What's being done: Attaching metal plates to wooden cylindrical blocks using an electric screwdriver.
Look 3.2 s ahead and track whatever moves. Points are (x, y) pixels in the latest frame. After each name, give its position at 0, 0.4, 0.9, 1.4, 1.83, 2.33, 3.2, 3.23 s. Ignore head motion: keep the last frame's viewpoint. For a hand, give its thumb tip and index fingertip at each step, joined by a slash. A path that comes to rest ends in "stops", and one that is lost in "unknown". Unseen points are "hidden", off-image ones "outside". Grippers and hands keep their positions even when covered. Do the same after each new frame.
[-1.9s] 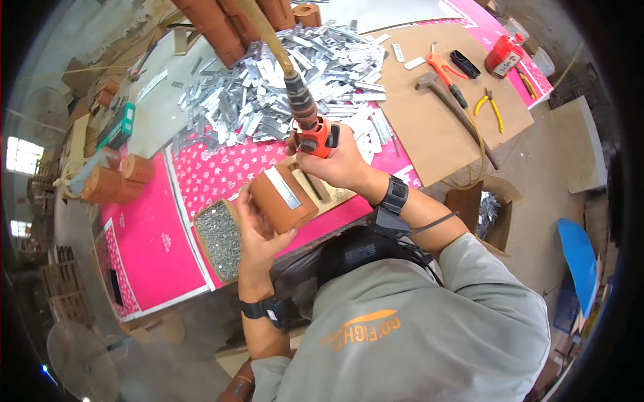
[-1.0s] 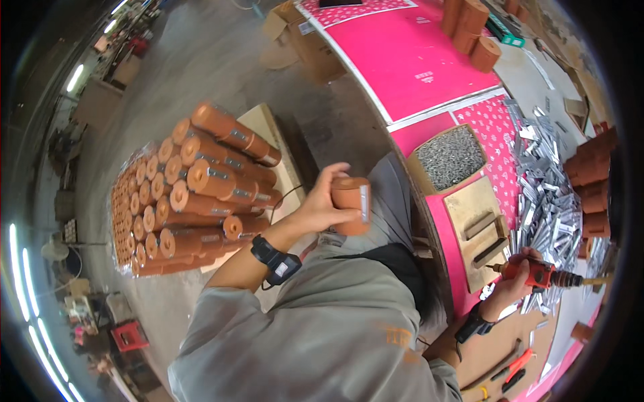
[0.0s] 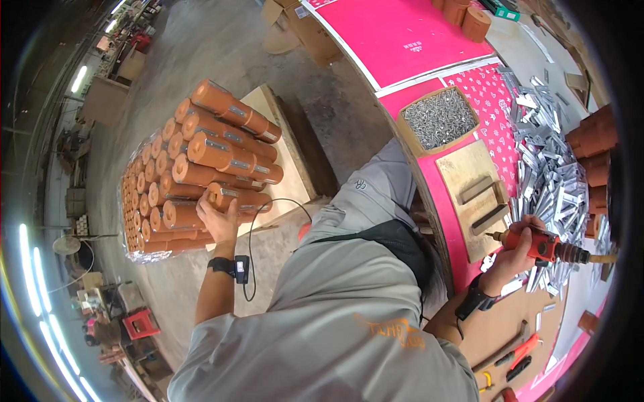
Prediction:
red powered screwdriver: (538, 246) (537, 244) (524, 244) (525, 244) (525, 241) (538, 244) stops
left hand: (234, 203)/(207, 192) (232, 206)/(209, 189) (247, 208)/(244, 192) (236, 207)/(239, 191) (238, 206)/(244, 190) (241, 214)/(250, 199) (236, 220)/(243, 198) (235, 220)/(243, 198)
right hand: (526, 230)/(534, 219) (525, 229)/(534, 218) (511, 228)/(519, 221) (511, 225)/(519, 219) (510, 225)/(518, 218) (525, 229)/(532, 219) stops

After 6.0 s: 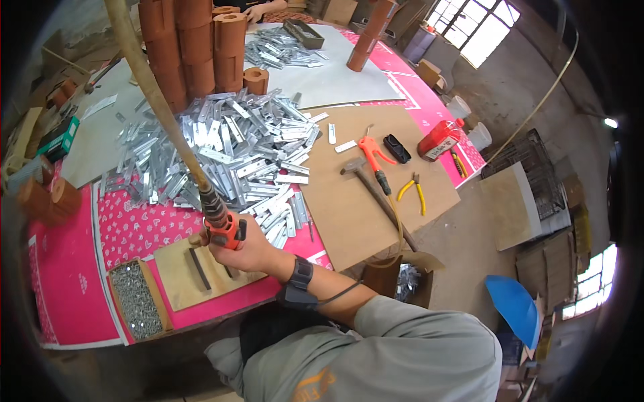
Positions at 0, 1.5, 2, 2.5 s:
red powered screwdriver: (224, 229) (233, 218) (235, 218) (246, 207)
right hand: (212, 249)/(207, 235) (216, 237)/(212, 224) (217, 237)/(213, 224) (226, 229)/(222, 216)

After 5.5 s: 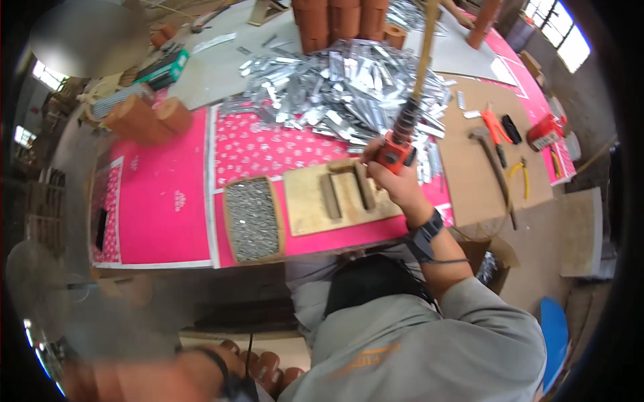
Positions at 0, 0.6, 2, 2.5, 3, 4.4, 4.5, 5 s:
red powered screwdriver: (395, 151) (400, 172) (433, 171) (443, 170) (437, 185) (413, 183) (414, 178) (398, 164)
brown cylindrical block: (174, 116) (177, 121) (350, 200) (349, 197) (360, 197) stops
silver metal plate: hidden hidden hidden hidden hidden (346, 166) (347, 166) (351, 181)
left hand: (95, 401)/(60, 365) (178, 126)/(164, 110) (344, 231)/(351, 189) (337, 231)/(334, 168) (387, 191)/(386, 174) (344, 159)/(334, 145) (346, 160)/(336, 144) (346, 168)/(342, 157)
right hand: (369, 166)/(369, 155) (372, 181)/(374, 167) (424, 185)/(425, 171) (436, 186)/(434, 166) (427, 201)/(424, 178) (393, 198)/(390, 183) (392, 194)/(389, 178) (377, 176)/(376, 158)

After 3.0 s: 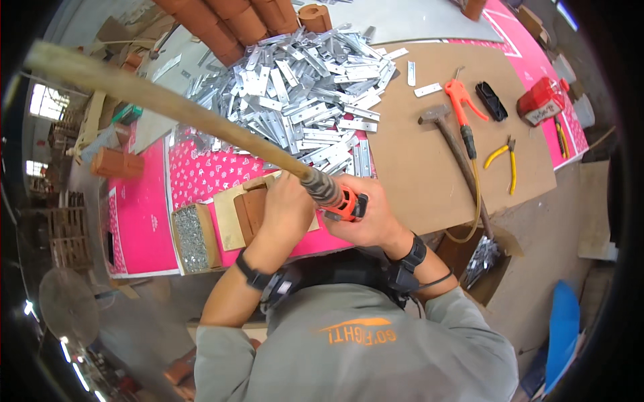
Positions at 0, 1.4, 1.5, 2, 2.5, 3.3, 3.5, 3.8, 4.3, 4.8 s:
red powered screwdriver: (343, 202) (310, 202) (310, 198) (287, 186) (286, 184) (288, 187) (287, 186) (284, 186) (280, 188) (277, 187)
silver metal plate: hidden (251, 188) (251, 188) (255, 202) (260, 209) (262, 211) (261, 211) (258, 212) stops
left hand: (312, 200)/(308, 184) (262, 175)/(256, 160) (263, 176)/(257, 159) (263, 185)/(261, 173) (264, 186)/(264, 178) (261, 187)/(264, 186) (260, 187)/(265, 185) (257, 190)/(258, 184) (261, 192)/(258, 186) (247, 191)/(257, 186)
right hand: (329, 222)/(321, 197) (291, 219)/(285, 204) (289, 216)/(283, 200) (267, 201)/(264, 183) (267, 200)/(264, 183) (269, 203)/(264, 184) (270, 202)/(265, 183) (265, 202)/(263, 185) stops

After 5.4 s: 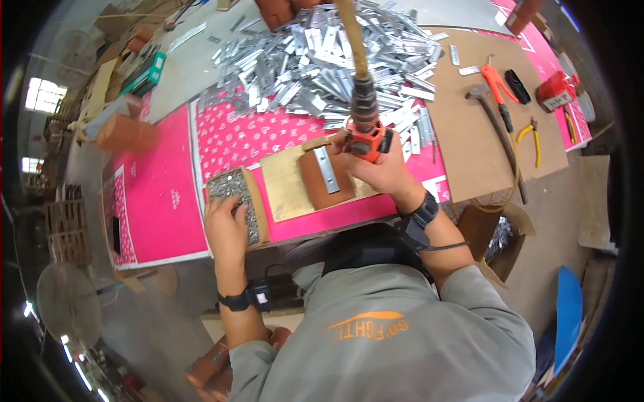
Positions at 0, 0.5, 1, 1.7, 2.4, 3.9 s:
red powered screwdriver: (367, 140) (370, 139) (366, 136) (410, 125) (399, 136) (354, 135)
small screw: hidden hidden (227, 200) (335, 199) (338, 199) hidden
left hand: (240, 206)/(234, 199) (234, 203)/(231, 200) (230, 201)/(227, 199) (328, 202)/(331, 195) (340, 205)/(334, 200) (347, 199)/(304, 155)
right hand: (344, 156)/(341, 138) (347, 159)/(343, 139) (342, 156)/(338, 139) (356, 155)/(339, 114) (344, 162)/(333, 123) (314, 157)/(312, 132)

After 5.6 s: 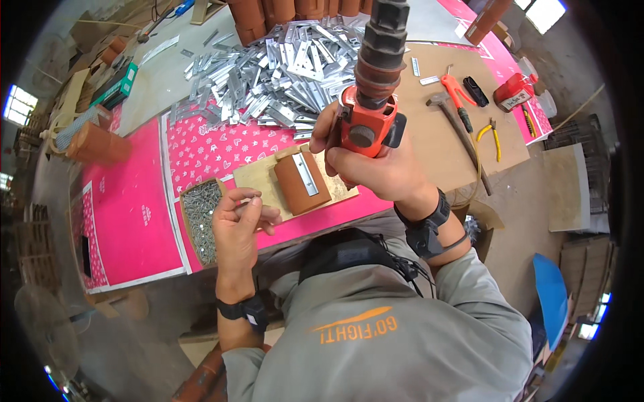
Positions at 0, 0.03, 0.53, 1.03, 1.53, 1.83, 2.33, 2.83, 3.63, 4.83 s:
red powered screwdriver: (366, 123) (365, 122) (361, 111) (359, 98) (362, 103) (356, 106) (338, 98) (336, 103) (337, 113) (322, 138)
brown cylindrical block: (301, 182) (301, 182) (301, 182) (301, 182) (301, 182) (301, 182) (301, 182) (301, 173) (289, 171) (312, 178)
silver metal plate: (305, 174) (305, 174) (305, 174) (305, 174) (305, 174) (305, 174) (305, 174) (300, 163) (285, 159) (299, 180)
small screw: (252, 198) (253, 196) (276, 185) (306, 187) (307, 186) (309, 186) (307, 164) hidden hidden hidden
left hand: (252, 200)/(254, 193) (255, 199)/(257, 191) (278, 188)/(276, 178) (303, 194)/(302, 184) (305, 193)/(302, 186) (309, 192)/(303, 186) (306, 169)/(300, 161) (312, 180)/(290, 154) (315, 186)/(286, 154) (308, 219)/(268, 163)
right hand: (336, 155)/(324, 131) (336, 155)/(325, 130) (328, 141)/(318, 121) (316, 121)/(301, 84) (314, 127)/(303, 94) (312, 133)/(301, 101) (306, 115)/(300, 96) (304, 120)/(297, 99) (302, 130)/(301, 121) (309, 156)/(303, 140)

